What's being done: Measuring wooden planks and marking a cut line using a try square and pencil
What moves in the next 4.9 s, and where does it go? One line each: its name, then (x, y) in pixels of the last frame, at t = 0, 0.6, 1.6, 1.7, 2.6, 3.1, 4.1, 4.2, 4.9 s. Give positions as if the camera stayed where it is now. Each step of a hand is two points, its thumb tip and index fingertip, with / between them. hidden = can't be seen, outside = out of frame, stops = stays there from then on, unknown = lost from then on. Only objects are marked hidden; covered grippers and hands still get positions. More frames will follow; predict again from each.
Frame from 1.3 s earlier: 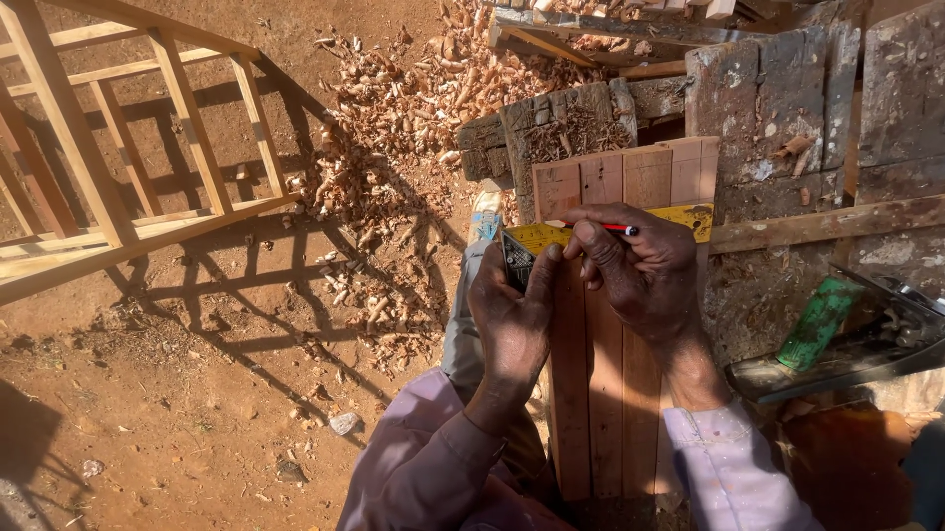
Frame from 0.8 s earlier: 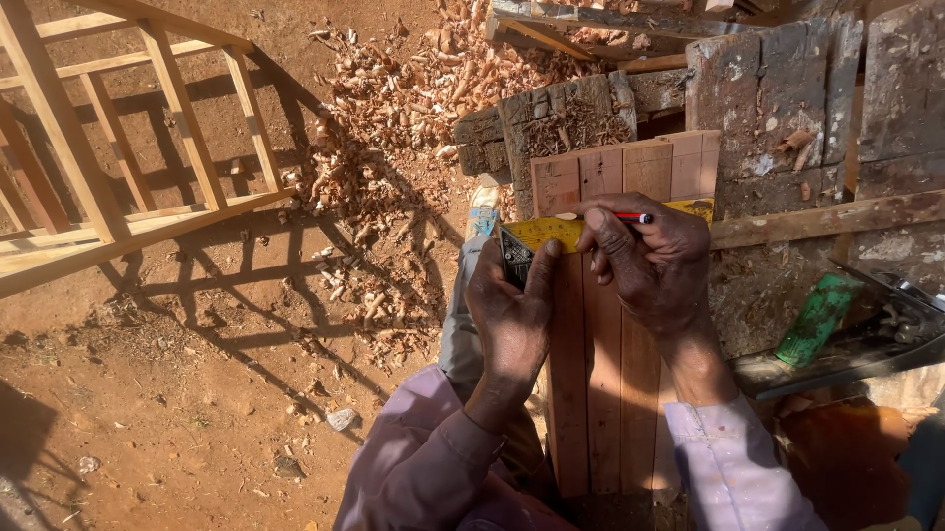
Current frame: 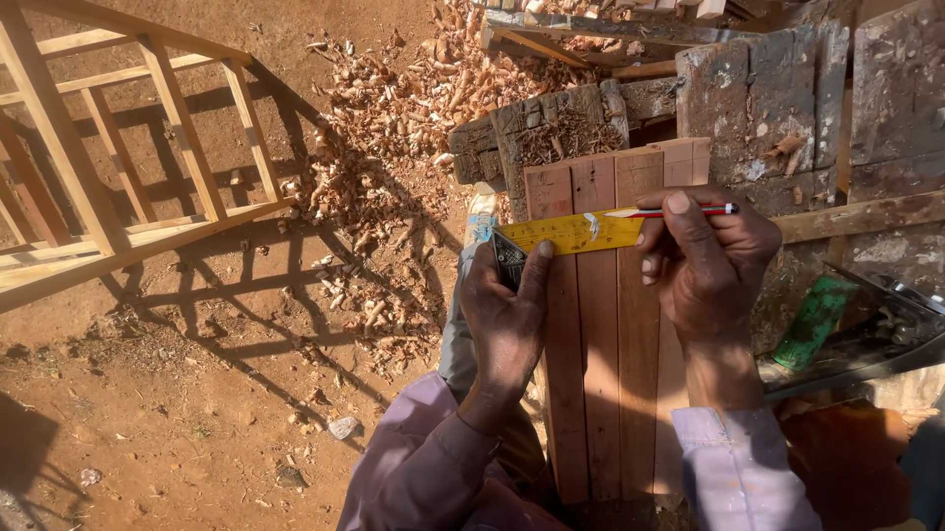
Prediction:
yellow try square with black handle: (569, 235) (568, 200) (534, 203) (532, 201) (721, 465) outside outside outside outside
red pencil: (672, 211) (673, 217) (592, 177) (594, 176) outside outside hidden hidden hidden
short reddish wooden plank: (563, 336) (563, 336) (563, 336) (563, 336) (563, 336) (563, 336) (563, 336) (577, 356) (568, 339)
left hand: (540, 244)/(526, 263) (539, 212)/(529, 220) (537, 209)/(532, 220) (536, 210)/(525, 225) (705, 498)/(648, 504) outside/(719, 461) (639, 394)/(677, 423) (618, 378)/(652, 425) (572, 444)/(586, 451)
right hand: (676, 198)/(646, 203) (676, 205)/(648, 213) (570, 173)/(555, 177) (575, 172)/(557, 177) outside outside outside outside outside

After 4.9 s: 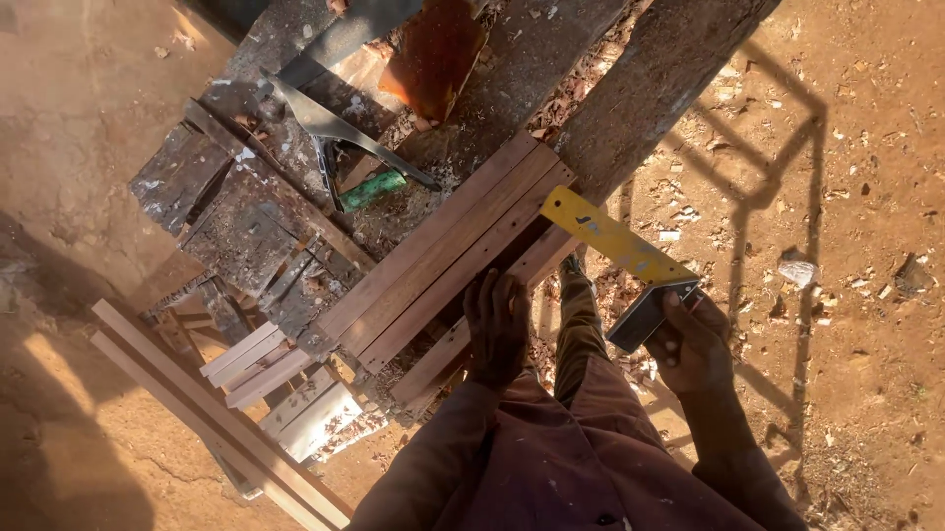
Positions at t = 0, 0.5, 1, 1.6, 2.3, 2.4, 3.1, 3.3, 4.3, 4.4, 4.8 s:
yellow try square with black handle: (638, 258) (606, 262) (487, 226) (477, 225) (476, 222) (476, 221) (476, 220) (478, 220) (475, 219) stops
red pencil: hidden (668, 315) (544, 256) (524, 255) (527, 254) (526, 253) (567, 241) (563, 236) (539, 239) (536, 238) (520, 226)
short reddish wooden plank: (480, 319) (490, 306) (464, 273) stops
left hand: (521, 300)/(523, 281) (514, 316)/(510, 286) (492, 273)/(471, 244) (495, 274)/(496, 232) (508, 276)/(496, 243) stops
right hand: (670, 299)/(665, 304) (630, 306)/(634, 287) (517, 256)/(517, 253) (489, 252)/(493, 257) (489, 251)/(497, 258) (490, 252)/(497, 258) (575, 214)/(542, 232) (548, 222)/(533, 231) (522, 234)/(519, 228) (520, 233)/(517, 228) (499, 225)/(497, 217)

